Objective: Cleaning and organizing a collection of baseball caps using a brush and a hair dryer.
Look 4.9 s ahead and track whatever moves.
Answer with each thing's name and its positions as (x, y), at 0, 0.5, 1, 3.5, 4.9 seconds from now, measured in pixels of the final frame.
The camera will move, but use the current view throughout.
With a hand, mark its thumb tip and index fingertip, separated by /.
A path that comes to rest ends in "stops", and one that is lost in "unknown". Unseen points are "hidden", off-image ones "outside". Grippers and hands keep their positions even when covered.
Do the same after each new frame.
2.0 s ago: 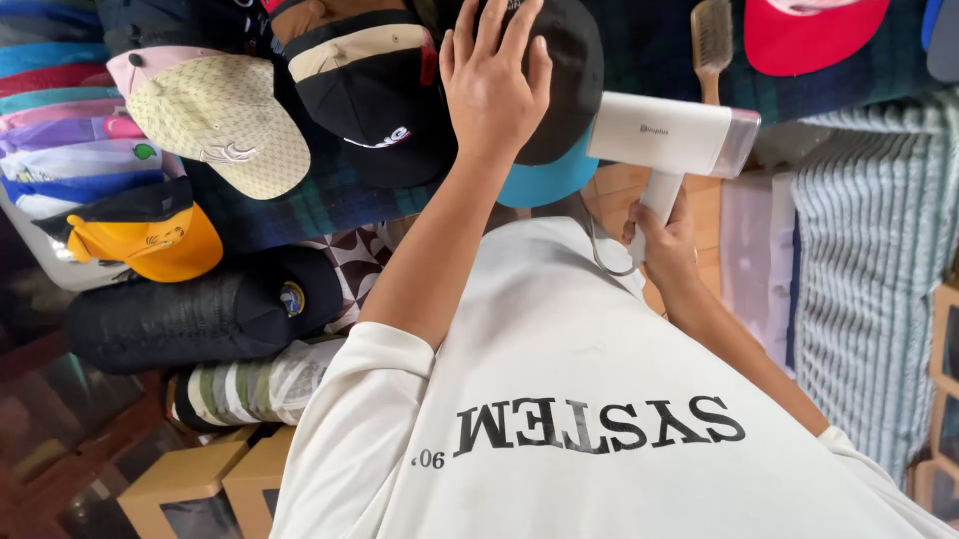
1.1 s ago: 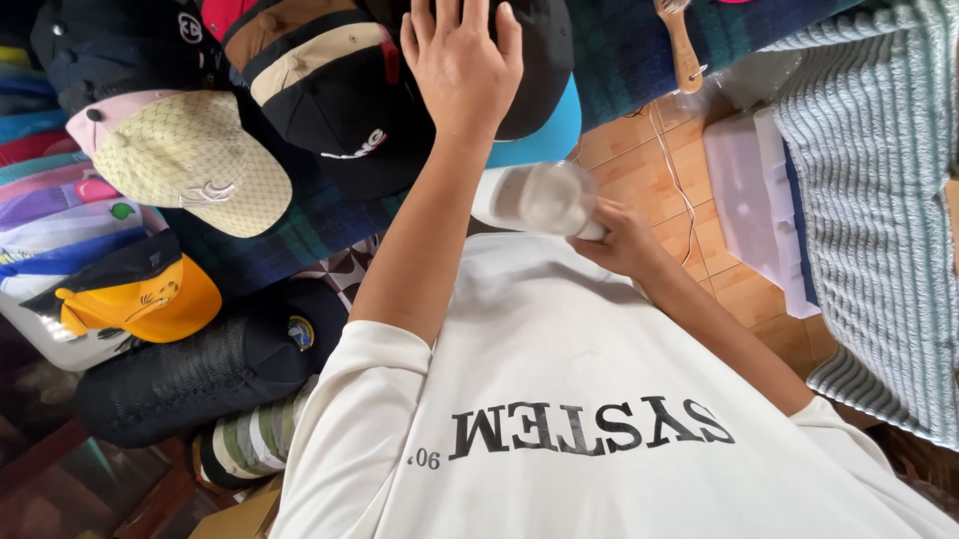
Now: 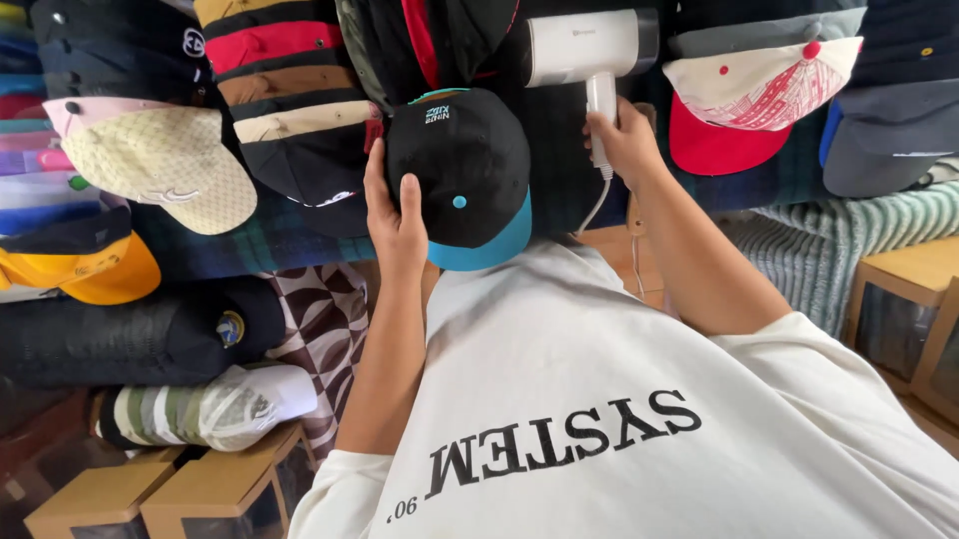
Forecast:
white hair dryer: (592, 57) (474, 219) stops
wooden brush: (644, 120) (639, 154) (549, 162) hidden (407, 246)
left hand: (408, 178)/(378, 144) (456, 175)/(412, 131) (460, 196)/(398, 137) (447, 251)/(442, 235) (446, 253)/(450, 241)
right hand: (593, 123)/(597, 110) (635, 196)/(653, 179) (590, 200)/(586, 163) unknown

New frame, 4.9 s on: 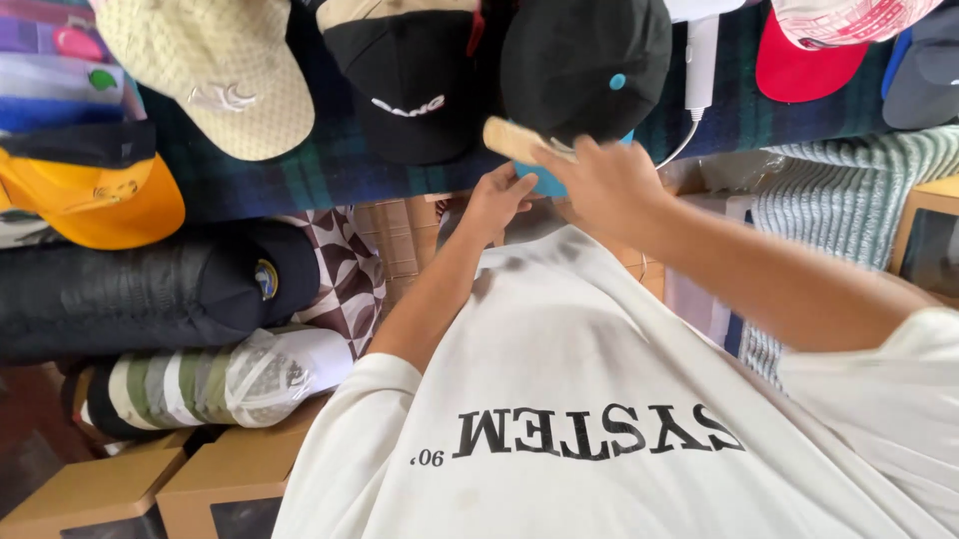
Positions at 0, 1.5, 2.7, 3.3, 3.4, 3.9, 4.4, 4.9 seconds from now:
wooden brush: (532, 147) (556, 204) (490, 129) (468, 130) (497, 90) (481, 77) (702, 173) (677, 93)
left hand: (538, 175)/(534, 167) (496, 143)/(527, 150) (462, 163)/(519, 171) (470, 167)/(525, 174) (468, 171)/(526, 177) (461, 170)/(521, 176) (446, 150)/(501, 148) (520, 140)/(551, 140)
right hand: (570, 176)/(537, 154) (584, 244)/(582, 237) (512, 182)/(494, 170) (488, 180)/(474, 165) (497, 160)/(483, 146) (494, 137)/(480, 134) (692, 234)/(737, 164) (652, 156)/(649, 122)

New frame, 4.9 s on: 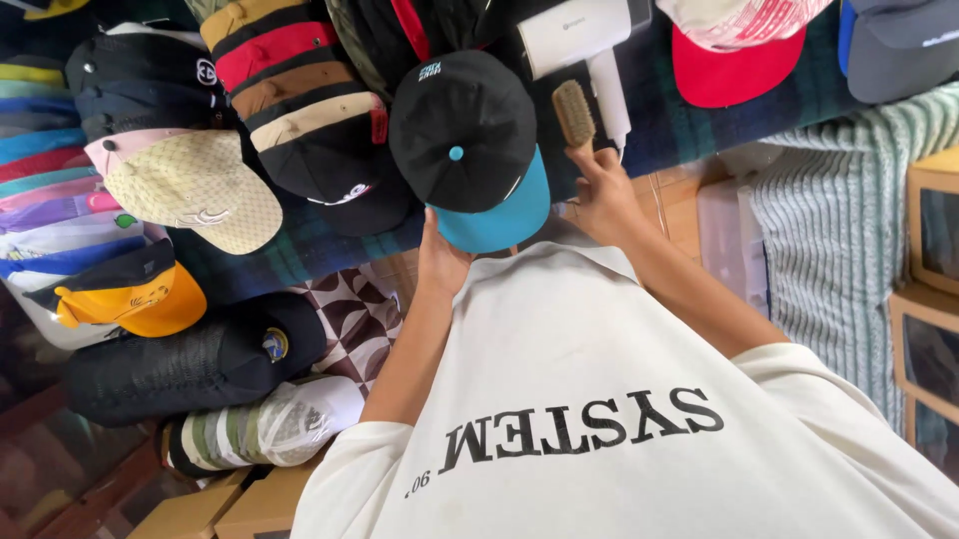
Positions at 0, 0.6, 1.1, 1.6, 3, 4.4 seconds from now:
black cap with turquoise brim: (469, 150) (477, 140) (467, 138) (471, 178) (486, 328) (492, 185)
left hand: (425, 204)/(460, 195) (404, 169)/(400, 150) (404, 181)/(371, 144) (399, 189)/(391, 168) (394, 219)/(427, 196) (431, 158)/(390, 162)
right hand: (579, 185)/(566, 155) (575, 129)/(552, 77) (550, 132)/(542, 70) (572, 134)/(559, 106) (598, 285)/(505, 263) (537, 126)/(535, 122)

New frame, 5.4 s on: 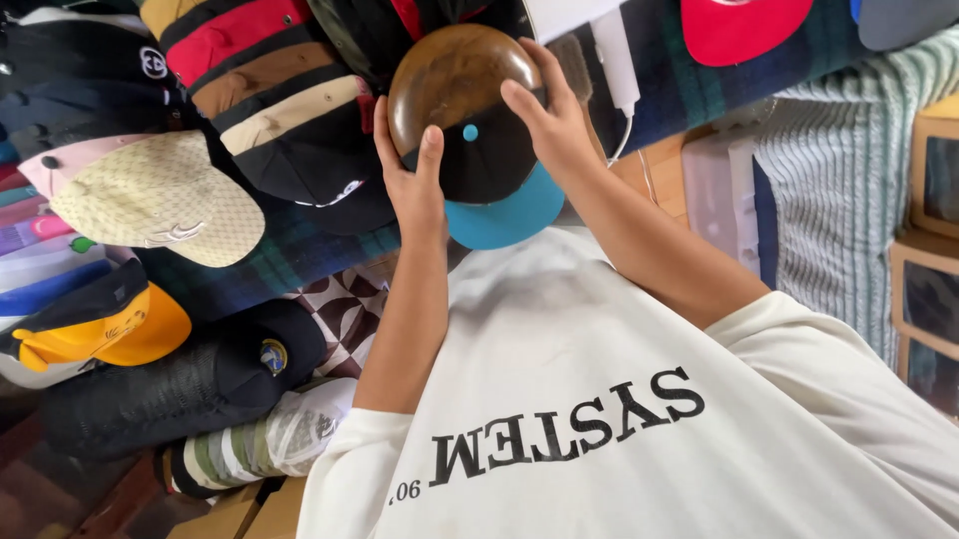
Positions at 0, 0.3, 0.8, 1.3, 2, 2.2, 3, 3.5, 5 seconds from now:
black cap with turquoise brim: (494, 177) (494, 195) (516, 255) (620, 208) (766, 13) (762, 1) outside stops
black South Park cap: (457, 9) (457, 9) (457, 9) (457, 9) (457, 9) (457, 9) (457, 9) (457, 9) (732, 33)
left hand: (432, 125)/(384, 99) (418, 136)/(383, 108) (419, 217)/(465, 217) (534, 147)/(572, 181) outside (684, 22)/outside outside outside (605, 44)/(639, 49)
right hand: (508, 84)/(521, 40) (521, 95)/(538, 60) (618, 195)/(585, 185) (716, 183)/(690, 186) outside outside outside outside (794, 70)/(822, 33)

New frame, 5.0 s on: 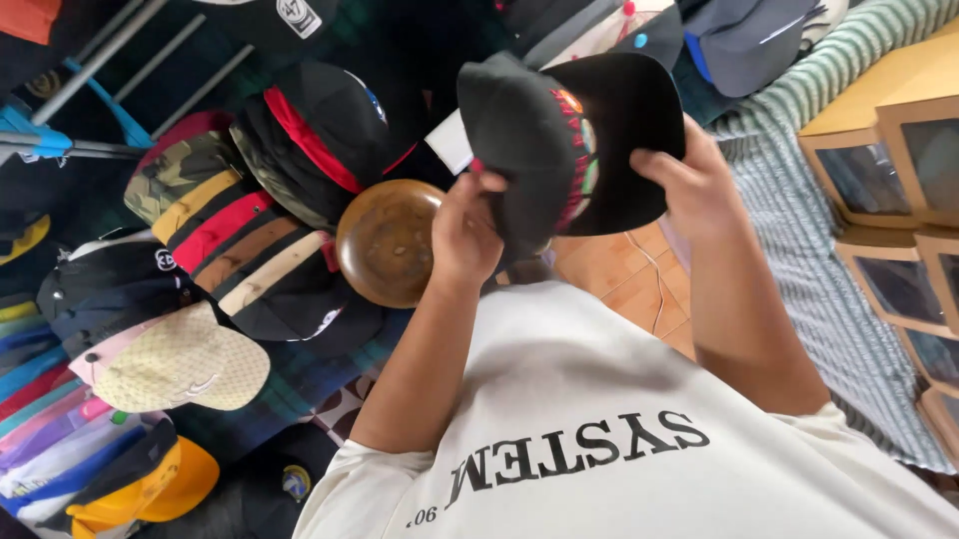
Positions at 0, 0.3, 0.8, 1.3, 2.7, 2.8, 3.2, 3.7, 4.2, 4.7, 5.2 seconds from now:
wooden brush: (506, 182) (506, 182) (506, 182) (506, 182) (506, 182) (506, 182) (506, 182) (506, 182) (506, 182) (507, 198) (604, 280)
black South Park cap: (566, 147) (616, 140) (593, 169) (533, 172) (434, 256) (434, 258) (427, 259) (426, 247) stops
left hand: (474, 179)/(502, 174) (509, 148)/(550, 131) (541, 146)/(561, 130) (411, 204)/(408, 188) (355, 185)/(359, 178) (350, 188)/(358, 183) (353, 201)/(352, 211) (364, 201)/(370, 210) (316, 257)/(323, 249) (441, 325)/(421, 317) (441, 316)/(426, 310)
right hand: (630, 155)/(641, 125) (670, 189)/(687, 139) (675, 170)/(661, 110) (609, 184)/(602, 138) (482, 310)/(489, 295) (482, 311)/(489, 293) (477, 305)/(483, 290) (474, 305)/(481, 287) (523, 293)/(517, 283) (511, 217)/(516, 193) (622, 306)/(613, 273)

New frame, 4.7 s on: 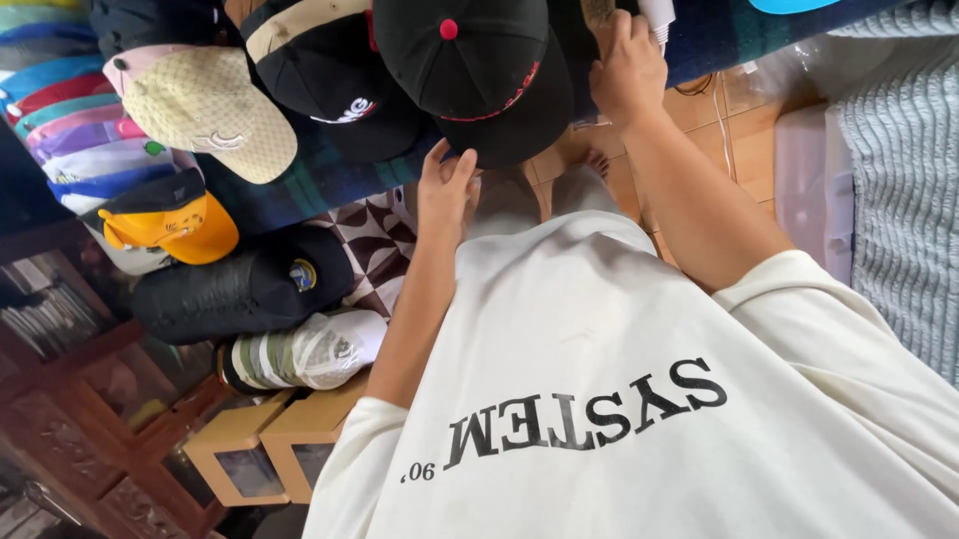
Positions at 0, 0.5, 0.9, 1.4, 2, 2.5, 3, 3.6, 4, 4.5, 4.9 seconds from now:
wooden brush: (602, 27) (678, 169) (538, 143) (456, 223) (411, 139) (557, 101) outside outside (599, 118) outside (634, 110)
left hand: (467, 153)/(450, 144) (473, 151)/(461, 143) (462, 134)/(462, 137) (455, 136)/(452, 144) (390, 98)/(444, 128) (404, 92)/(446, 117) (393, 105)/(438, 121) (362, 67)/(356, 45) outside outside outside
right hand: (598, 61)/(616, 24) (686, 211)/(693, 168) (539, 195)/(555, 158) (470, 262)/(471, 242) (449, 179)/(426, 153) (551, 163)/(565, 130) outside outside (620, 161)/(621, 130) outside (667, 143)/(643, 116)

